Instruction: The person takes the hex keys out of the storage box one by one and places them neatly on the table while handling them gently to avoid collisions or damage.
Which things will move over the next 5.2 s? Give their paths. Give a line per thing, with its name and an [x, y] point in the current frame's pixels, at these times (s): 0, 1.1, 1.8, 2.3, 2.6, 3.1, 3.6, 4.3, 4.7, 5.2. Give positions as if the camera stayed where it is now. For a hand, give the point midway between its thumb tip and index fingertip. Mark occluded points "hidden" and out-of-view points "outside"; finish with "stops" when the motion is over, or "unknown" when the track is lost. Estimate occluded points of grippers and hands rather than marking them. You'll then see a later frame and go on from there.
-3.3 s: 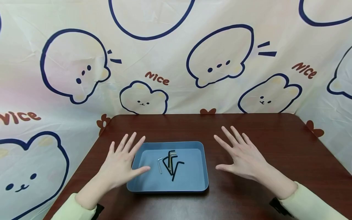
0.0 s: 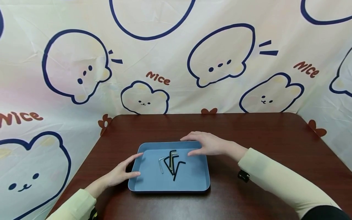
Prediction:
black hex key: [177, 169] [177, 169] [177, 169] [185, 174] [184, 174] [183, 173] [184, 173] [186, 166] [191, 157] [199, 151]
right hand: [180, 148] [178, 159] [177, 164] [179, 165] [178, 166] [179, 165] [180, 164] [181, 157] [187, 149] [195, 143]

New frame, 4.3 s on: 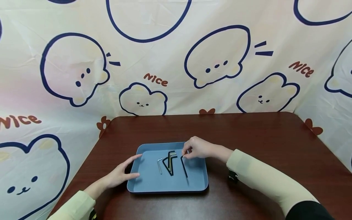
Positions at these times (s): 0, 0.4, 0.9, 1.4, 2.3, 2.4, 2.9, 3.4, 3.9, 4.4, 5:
black hex key: [184, 166] [189, 157] [197, 151] [204, 149] [212, 146] [212, 146] [213, 151] stops
right hand: [180, 157] [185, 149] [193, 143] [200, 141] [209, 138] [210, 138] [210, 145] stops

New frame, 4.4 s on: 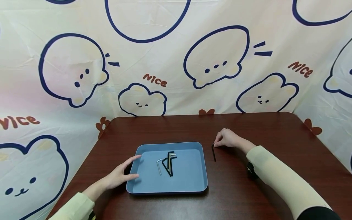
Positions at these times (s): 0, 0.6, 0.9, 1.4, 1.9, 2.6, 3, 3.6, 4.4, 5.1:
right hand: [211, 146] [210, 145] [209, 145] [205, 139] [201, 137] [191, 137] [185, 139] [179, 145] [170, 155] [169, 161]

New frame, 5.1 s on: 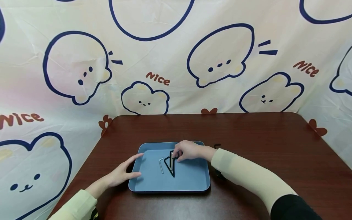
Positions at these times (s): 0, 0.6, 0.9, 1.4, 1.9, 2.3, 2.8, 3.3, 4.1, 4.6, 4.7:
black hex key: [174, 167] [179, 169] [178, 169] [178, 168] [179, 163] [182, 157] [186, 150] [196, 142] [209, 139] [212, 140] [213, 141]
right hand: [171, 160] [172, 161] [172, 162] [172, 161] [173, 155] [177, 150] [181, 142] [191, 136] [205, 132] [209, 133] [209, 134]

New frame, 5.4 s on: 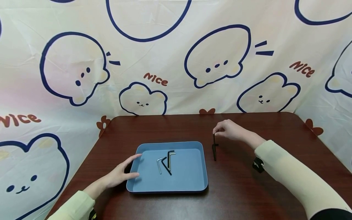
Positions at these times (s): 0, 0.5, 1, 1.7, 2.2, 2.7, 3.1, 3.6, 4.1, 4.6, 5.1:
black hex key: [215, 142] [215, 145] [218, 150] stops
right hand: [211, 135] [212, 138] [214, 143] [217, 145] [217, 145] [216, 143] [212, 140] [204, 136] [199, 134] [191, 136] [185, 139]

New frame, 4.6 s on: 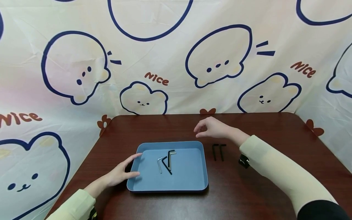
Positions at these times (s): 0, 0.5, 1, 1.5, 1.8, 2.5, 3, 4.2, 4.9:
long silver hex key: [171, 161] [171, 161] [171, 161] [171, 161] [171, 161] [171, 161] [171, 161] [176, 168] [178, 167]
right hand: [192, 135] [185, 139] [179, 143] [174, 147] [172, 149] [169, 156] [168, 158] [170, 161] [172, 160]

